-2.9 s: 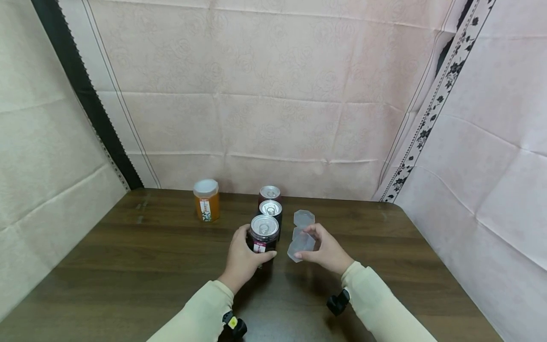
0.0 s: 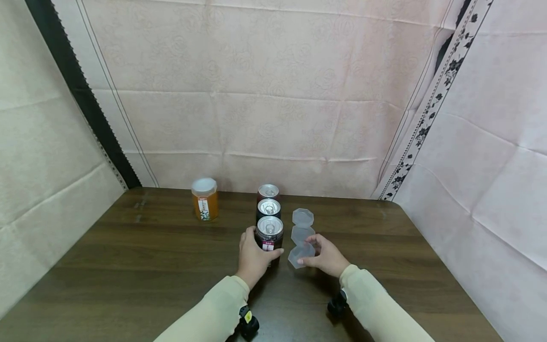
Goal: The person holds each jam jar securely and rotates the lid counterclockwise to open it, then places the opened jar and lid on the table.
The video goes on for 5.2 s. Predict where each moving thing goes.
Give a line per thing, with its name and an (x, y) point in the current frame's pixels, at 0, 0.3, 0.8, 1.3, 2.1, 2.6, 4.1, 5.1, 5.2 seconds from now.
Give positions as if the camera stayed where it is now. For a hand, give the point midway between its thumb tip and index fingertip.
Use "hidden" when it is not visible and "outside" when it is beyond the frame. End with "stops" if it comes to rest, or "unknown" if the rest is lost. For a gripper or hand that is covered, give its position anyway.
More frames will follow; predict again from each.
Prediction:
left hand: (268, 237) (268, 238) (268, 239) (268, 239) (267, 240) (268, 240) (220, 230) (201, 229) (200, 228)
right hand: (300, 251) (302, 252) (304, 254) (304, 256) (304, 257) (306, 254) (316, 227) (300, 227) (299, 226)

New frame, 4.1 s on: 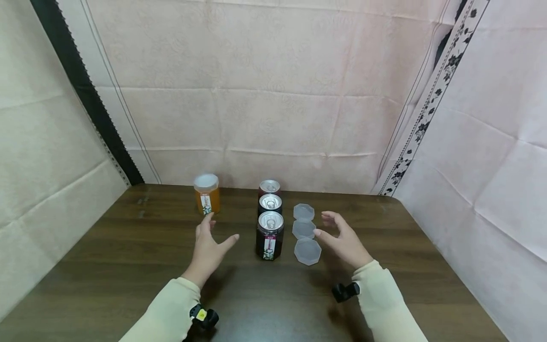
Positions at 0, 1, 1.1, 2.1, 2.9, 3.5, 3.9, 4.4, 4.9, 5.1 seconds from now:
left hand: (222, 225) (204, 223) (203, 223) (196, 221) (198, 213) (198, 206) (199, 202) (199, 200) (201, 194) (203, 194)
right hand: (316, 222) (301, 221) (300, 221) (277, 218) (264, 214) (255, 214) (250, 216) (243, 219) stops

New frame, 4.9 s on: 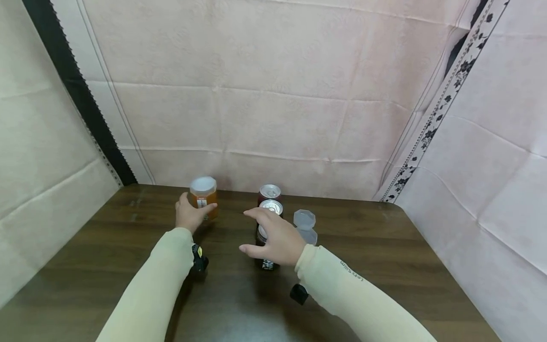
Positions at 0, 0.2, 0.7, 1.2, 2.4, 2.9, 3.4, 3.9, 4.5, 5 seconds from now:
orange jam jar: (204, 200) (204, 200) (205, 200) (205, 200) (205, 199) (210, 200) (213, 202) (216, 208) (222, 214) (225, 225)
clear octagonal plastic lid: (203, 185) (203, 185) (203, 185) (203, 184) (204, 183) (209, 183) (212, 184) (217, 191) (227, 201) (234, 216)
left hand: (198, 198) (199, 198) (202, 197) (201, 197) (203, 193) (209, 194) (213, 195) (216, 201) (224, 212) (227, 225)
right hand: (241, 229) (240, 229) (237, 229) (237, 228) (242, 226) (240, 213) (236, 205) (241, 200) (244, 205) (240, 214)

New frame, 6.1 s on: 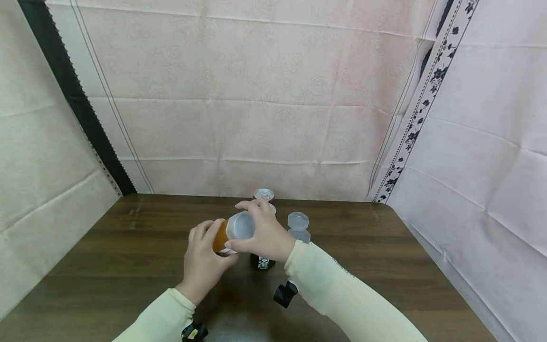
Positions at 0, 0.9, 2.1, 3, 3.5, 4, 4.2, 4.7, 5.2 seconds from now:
orange jam jar: (227, 237) (235, 246) (242, 266) (248, 273) (246, 280) (245, 283) (244, 282) (246, 279) (247, 270)
clear octagonal plastic lid: (241, 227) (250, 237) (257, 257) (264, 266) (264, 273) (263, 277) (264, 275) (294, 242) (300, 239)
left hand: (230, 237) (238, 246) (248, 264) (256, 273) (254, 280) (253, 283) (251, 282) (245, 277) (247, 266)
right hand: (230, 225) (240, 238) (246, 261) (254, 270) (253, 278) (252, 283) (254, 279) (280, 244) (290, 238)

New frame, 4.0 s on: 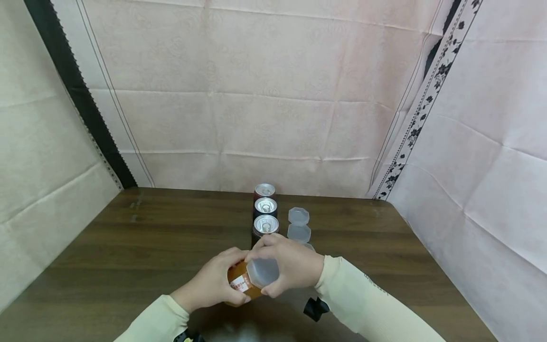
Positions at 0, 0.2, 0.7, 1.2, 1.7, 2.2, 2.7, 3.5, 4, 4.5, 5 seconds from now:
orange jam jar: (245, 277) (244, 276) (246, 273) (247, 264) (250, 260) (251, 259) (254, 260) (258, 262) (261, 264) stops
clear octagonal plastic lid: (263, 271) (264, 269) (294, 236) (301, 234) (306, 233) (307, 232) (309, 234) (311, 242) (311, 248) (309, 252) (307, 257)
left hand: (253, 277) (251, 276) (245, 271) (247, 261) (249, 257) (250, 256) (252, 256) (258, 259) (261, 262) stops
right hand: (252, 277) (254, 273) (280, 239) (291, 232) (297, 230) (298, 229) (302, 231) (304, 239) (304, 245) (302, 248) (301, 252)

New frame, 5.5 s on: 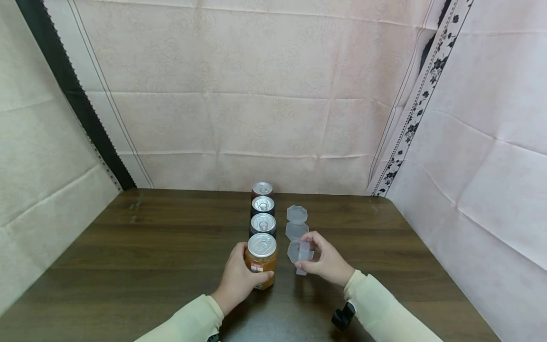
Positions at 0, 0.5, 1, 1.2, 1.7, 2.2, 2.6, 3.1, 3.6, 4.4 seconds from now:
clear octagonal plastic lid: (303, 257) (302, 263) (302, 269) (302, 270) (300, 271) (298, 274) (300, 277) (303, 277) stops
right hand: (296, 253) (297, 259) (299, 265) (299, 266) (298, 267) (298, 271) (300, 274) (302, 274) stops

